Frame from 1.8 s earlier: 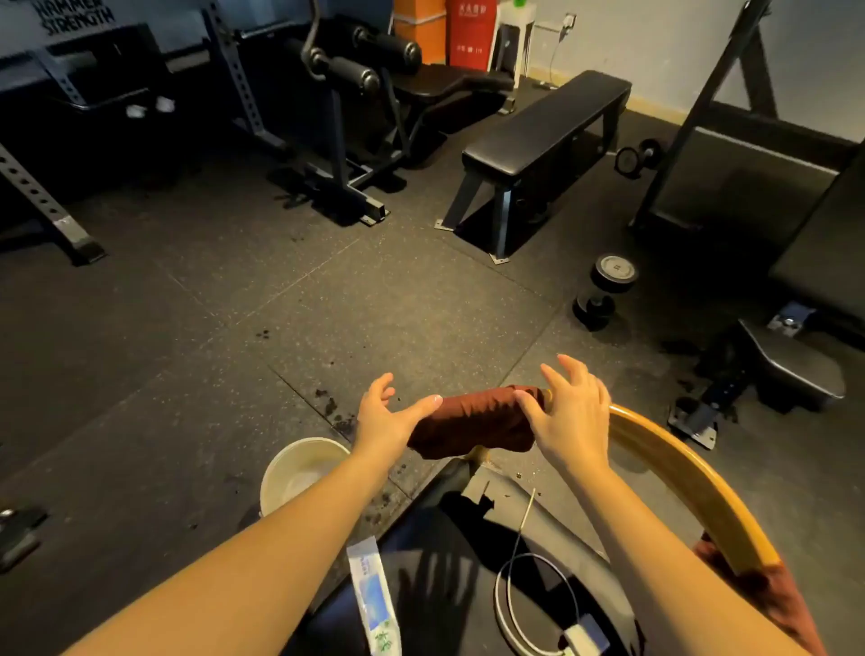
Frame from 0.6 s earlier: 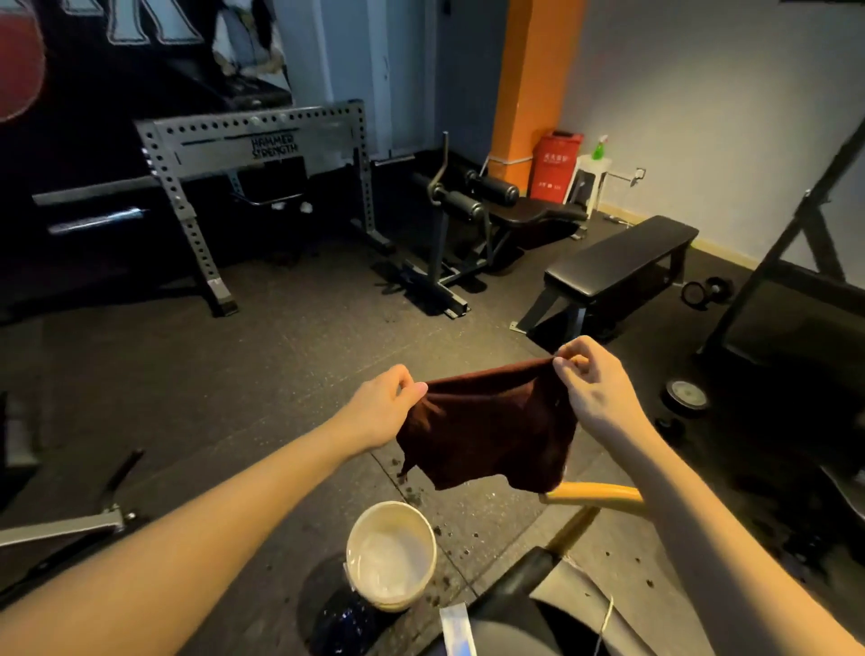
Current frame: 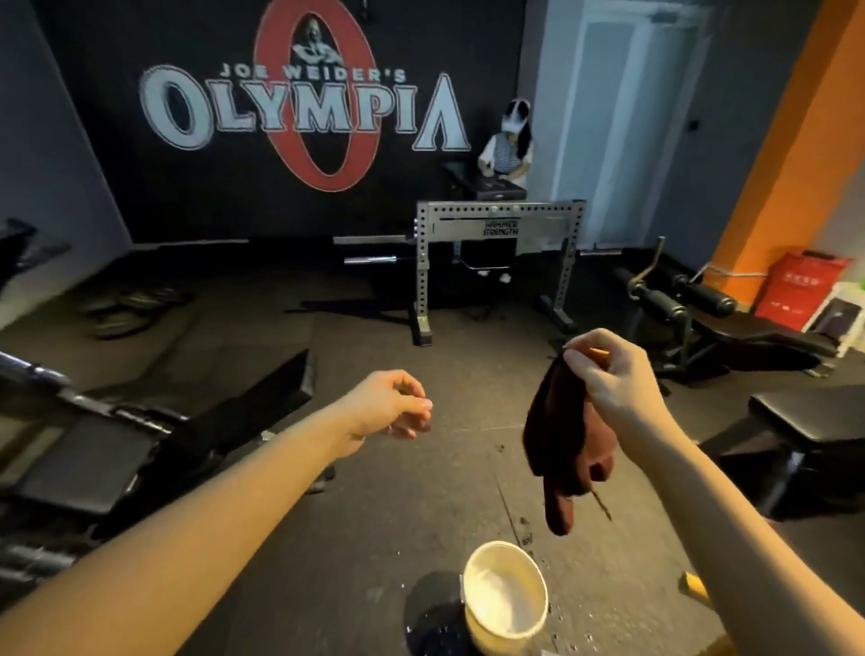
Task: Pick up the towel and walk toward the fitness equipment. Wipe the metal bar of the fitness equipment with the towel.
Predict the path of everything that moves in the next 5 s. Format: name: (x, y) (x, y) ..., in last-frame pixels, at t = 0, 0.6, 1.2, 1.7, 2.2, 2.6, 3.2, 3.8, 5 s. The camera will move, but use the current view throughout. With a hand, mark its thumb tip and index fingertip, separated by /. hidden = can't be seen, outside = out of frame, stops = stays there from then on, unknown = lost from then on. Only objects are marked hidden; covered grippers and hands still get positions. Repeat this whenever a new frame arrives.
dark reddish-brown towel: (565, 436) (352, 476) outside outside outside outside outside outside outside
left hand: (424, 407)/(425, 404) (303, 508)/(307, 507) outside outside outside outside outside outside outside
right hand: (565, 350)/(560, 349) (374, 357)/(360, 354) (77, 297)/(71, 289) outside outside outside outside outside outside

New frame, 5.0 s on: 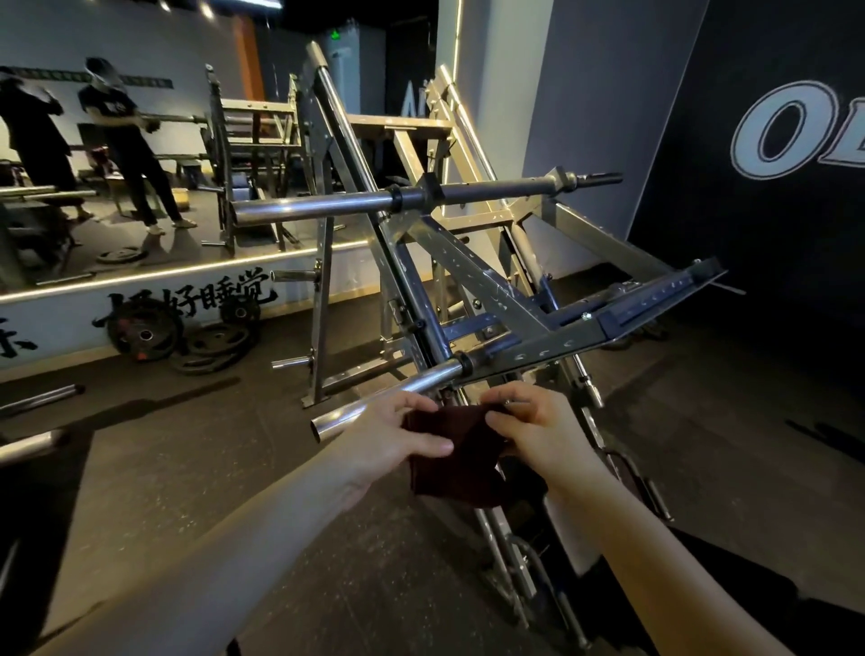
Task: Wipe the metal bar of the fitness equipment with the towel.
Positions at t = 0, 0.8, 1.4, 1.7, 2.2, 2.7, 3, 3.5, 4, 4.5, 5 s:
dark reddish-brown towel: (458, 456) (407, 494) (399, 435) (386, 387) (369, 376) (331, 378) (338, 404) (329, 406) (327, 405) (367, 389) (387, 378)
left hand: (447, 448)/(441, 412) (401, 443)/(399, 433) (399, 405)/(389, 414) (393, 364)/(390, 375) (365, 355)/(359, 355) (338, 377)/(345, 370) (335, 406)/(349, 405) (322, 411)/(337, 406) (320, 413)/(333, 404) (363, 394)/(377, 387) (382, 384)/(395, 378)
right hand: (491, 417)/(480, 398) (440, 469)/(442, 453) (413, 424)/(408, 414) (398, 386)/(381, 372) (375, 385)/(376, 380) (379, 402)/(380, 400) (380, 403)/(381, 398) (381, 403)/(385, 402) (381, 400)/(385, 400) (420, 386)/(422, 385) (427, 387)/(427, 386)

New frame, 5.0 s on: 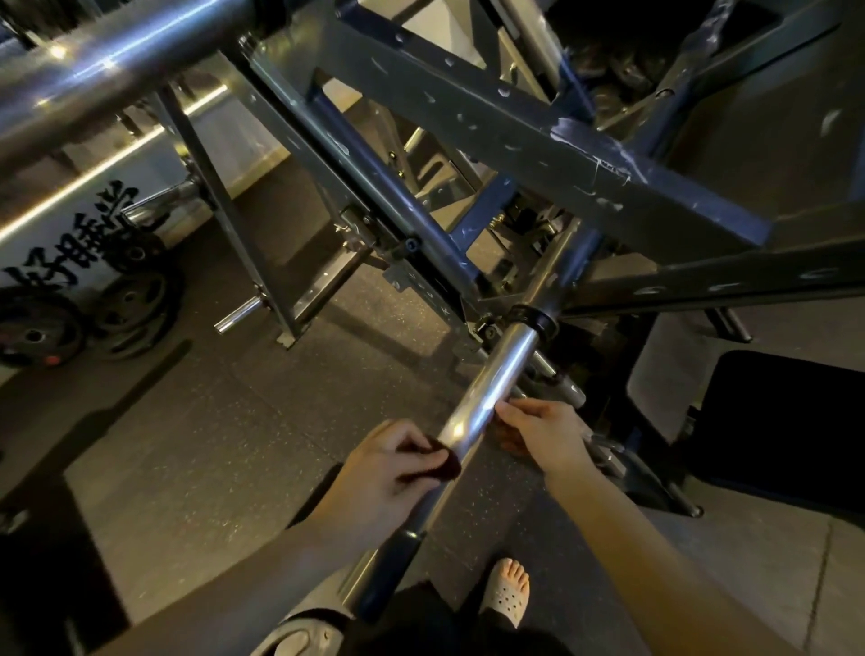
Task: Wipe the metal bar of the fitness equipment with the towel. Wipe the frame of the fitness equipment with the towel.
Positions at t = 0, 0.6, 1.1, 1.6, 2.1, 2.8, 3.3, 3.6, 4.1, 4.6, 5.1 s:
dark reddish-brown towel: (441, 463) (506, 369) (512, 352) (458, 389) (416, 448) (534, 350) (426, 472) (387, 578) (467, 532) (703, 329) (765, 212)
left hand: (438, 483)/(456, 456) (508, 380)/(518, 358) (512, 360)/(522, 338) (463, 388)/(467, 370) (423, 432)/(431, 417) (465, 394)/(464, 373) (385, 482)/(407, 472) (372, 511)/(390, 507) (450, 525)/(477, 495) (684, 314)/(685, 300) (646, 178)/(620, 114)
right hand: (499, 411)/(497, 404) (522, 378)/(520, 376) (523, 374)/(517, 379) (522, 373)/(516, 379) (508, 405)/(501, 411) (544, 342)/(548, 334) (420, 474)/(422, 461) (378, 585)/(380, 553) (502, 518)/(483, 498) (726, 280)/(722, 255) (738, 188)/(720, 167)

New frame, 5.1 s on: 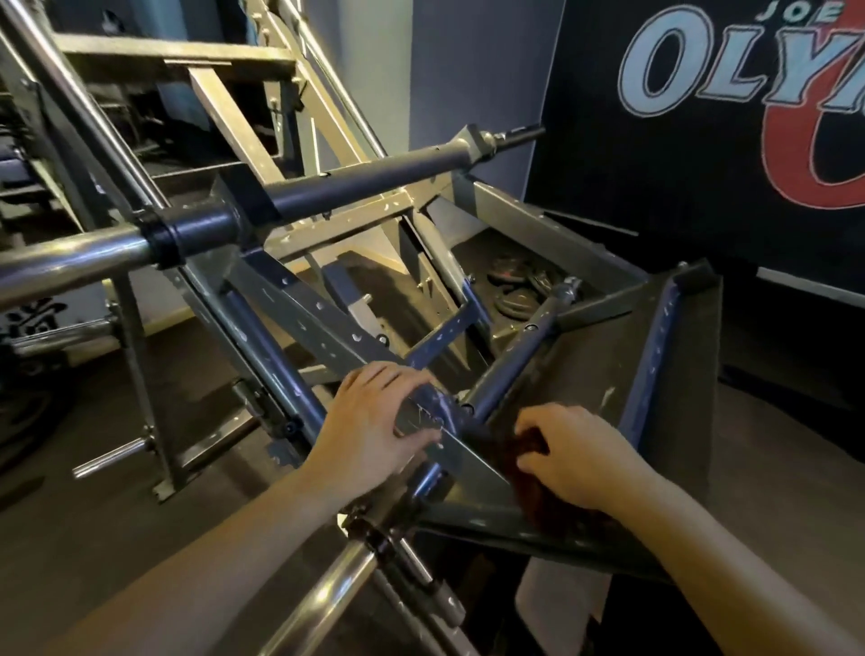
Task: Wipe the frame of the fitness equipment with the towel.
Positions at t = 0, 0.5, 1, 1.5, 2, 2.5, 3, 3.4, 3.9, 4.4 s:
dark reddish-brown towel: (534, 476) (525, 464) (527, 466) (524, 445) (497, 419) (437, 380) (370, 333) (348, 318) (374, 336) (397, 347)
left hand: (444, 432)/(431, 375) (420, 397)/(422, 332) (420, 399)/(419, 332) (385, 374)/(363, 311) (368, 355)/(333, 307) (342, 343)/(307, 294) (332, 336)/(305, 298) stops
right hand: (513, 453)/(505, 430) (504, 450)/(496, 434) (504, 462)/(491, 444) (496, 436)/(475, 417) (464, 405)/(450, 387) (411, 372)/(403, 355) (348, 315)/(342, 304) (331, 305)/(325, 294) (349, 322)/(338, 311) (372, 338)/(356, 331)

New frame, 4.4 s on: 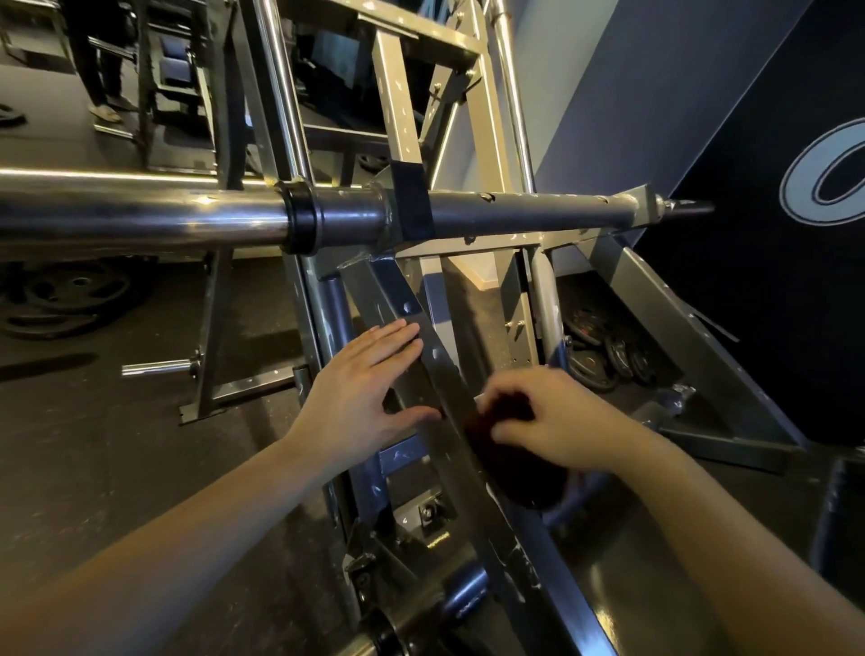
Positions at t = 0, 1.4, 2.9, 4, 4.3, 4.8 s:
dark reddish-brown towel: (516, 453) (420, 313) (400, 280) (409, 366) (366, 371) (345, 317)
left hand: (439, 406)/(422, 340) (439, 395)/(399, 298) (380, 340)/(387, 300) (400, 380)/(394, 340) (379, 354)/(370, 324) (349, 295)/(345, 275)
right hand: (488, 427)/(472, 410) (406, 286)/(412, 275) (399, 309)/(393, 288) (420, 350)/(426, 330) (429, 363)/(391, 348) (430, 340)/(428, 305)

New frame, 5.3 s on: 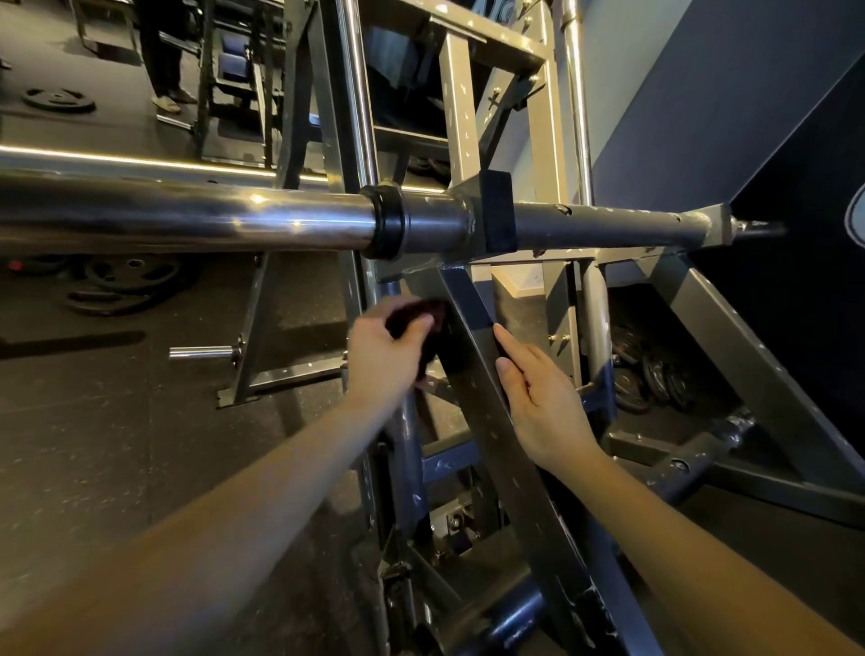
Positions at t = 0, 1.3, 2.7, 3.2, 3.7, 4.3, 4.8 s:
dark reddish-brown towel: (419, 331) (475, 419) (443, 362) (449, 369) (455, 389) (476, 436) (524, 545)
left hand: (428, 317)/(422, 293) (479, 418)/(482, 392) (458, 366)/(453, 339) (461, 370)/(453, 343) (466, 375)/(459, 351) (487, 417)/(483, 398) (531, 524)/(528, 502)
right hand: (505, 359)/(502, 322) (503, 359)/(501, 320) (531, 405)/(522, 360) (553, 442)/(541, 399) (556, 443)/(545, 402) (554, 442)/(537, 400) (613, 533)/(583, 488)

